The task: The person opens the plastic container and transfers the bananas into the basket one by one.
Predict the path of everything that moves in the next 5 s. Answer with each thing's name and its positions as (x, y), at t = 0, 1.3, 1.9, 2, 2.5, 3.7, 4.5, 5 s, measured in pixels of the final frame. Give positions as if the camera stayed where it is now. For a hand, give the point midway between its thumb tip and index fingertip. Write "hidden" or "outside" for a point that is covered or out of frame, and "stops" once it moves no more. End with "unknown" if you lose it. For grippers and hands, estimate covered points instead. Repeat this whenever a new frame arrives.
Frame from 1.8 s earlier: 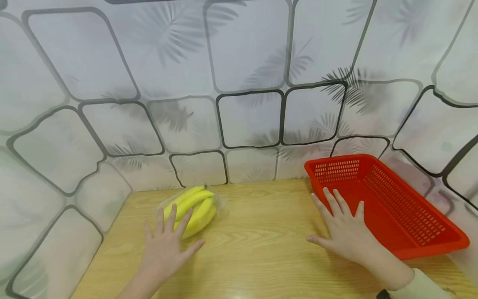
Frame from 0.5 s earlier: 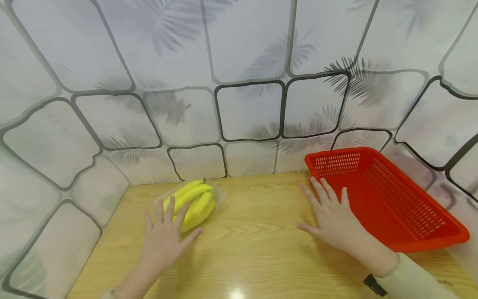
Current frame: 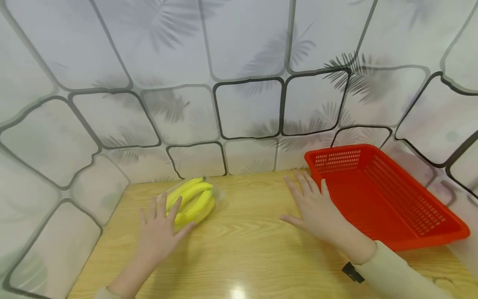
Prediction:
clear plastic container of bananas: (188, 203) (188, 203) (188, 203) (188, 203) (188, 203) (190, 202) (197, 200) (202, 199)
left hand: (187, 210) (170, 205) (167, 206) (166, 208) (166, 209) (168, 208) (176, 204) (181, 201)
right hand: (282, 195) (240, 182) (227, 185) (224, 186) (219, 188) (216, 195) (222, 196) (227, 196)

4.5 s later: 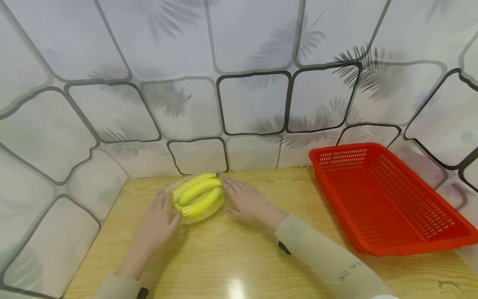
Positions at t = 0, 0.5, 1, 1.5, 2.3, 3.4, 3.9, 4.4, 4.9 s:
clear plastic container of bananas: (198, 198) (203, 197) (209, 196) (215, 197) (224, 198) (239, 204) (245, 206) (248, 208) (252, 209)
left hand: (176, 201) (181, 199) (187, 197) (193, 196) (201, 197) (216, 202) (222, 204) (226, 206) (229, 207)
right hand: (223, 194) (229, 194) (232, 191) (238, 192) (248, 199) (264, 208) (270, 212) (275, 215) (278, 217)

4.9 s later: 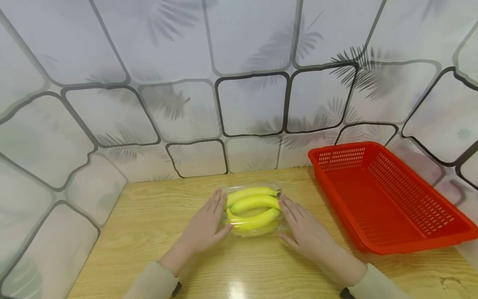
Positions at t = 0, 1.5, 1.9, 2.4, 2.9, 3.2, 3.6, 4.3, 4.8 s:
left hand: (229, 209) (232, 208) (232, 209) (236, 208) (247, 212) (255, 215) (266, 216) (282, 220) (286, 221)
right hand: (279, 217) (282, 218) (283, 217) (289, 215) (294, 215) (296, 218) (297, 220) (296, 222) (294, 227)

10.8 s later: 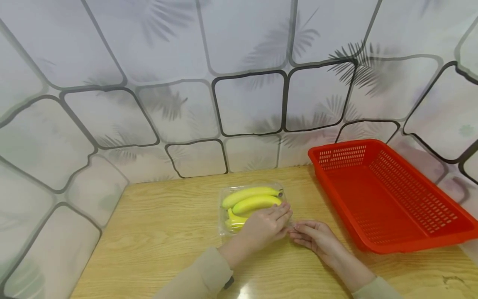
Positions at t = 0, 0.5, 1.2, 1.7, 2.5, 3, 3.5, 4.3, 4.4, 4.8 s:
left hand: (291, 219) (291, 219) (291, 218) (291, 218) (281, 218) (271, 218) (255, 218) (235, 221) (232, 220) (224, 220)
right hand: (293, 225) (293, 225) (293, 226) (292, 227) (288, 236) (277, 241) (267, 245) (252, 242) (250, 243) (242, 246)

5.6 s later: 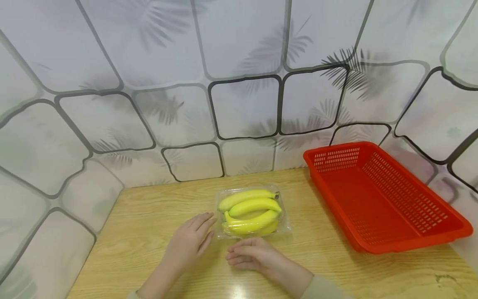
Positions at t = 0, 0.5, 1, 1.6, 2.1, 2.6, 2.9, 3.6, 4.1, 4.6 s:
right hand: (230, 252) (227, 246) (225, 241) (225, 241) (225, 240) (223, 239) (221, 239) (220, 239) stops

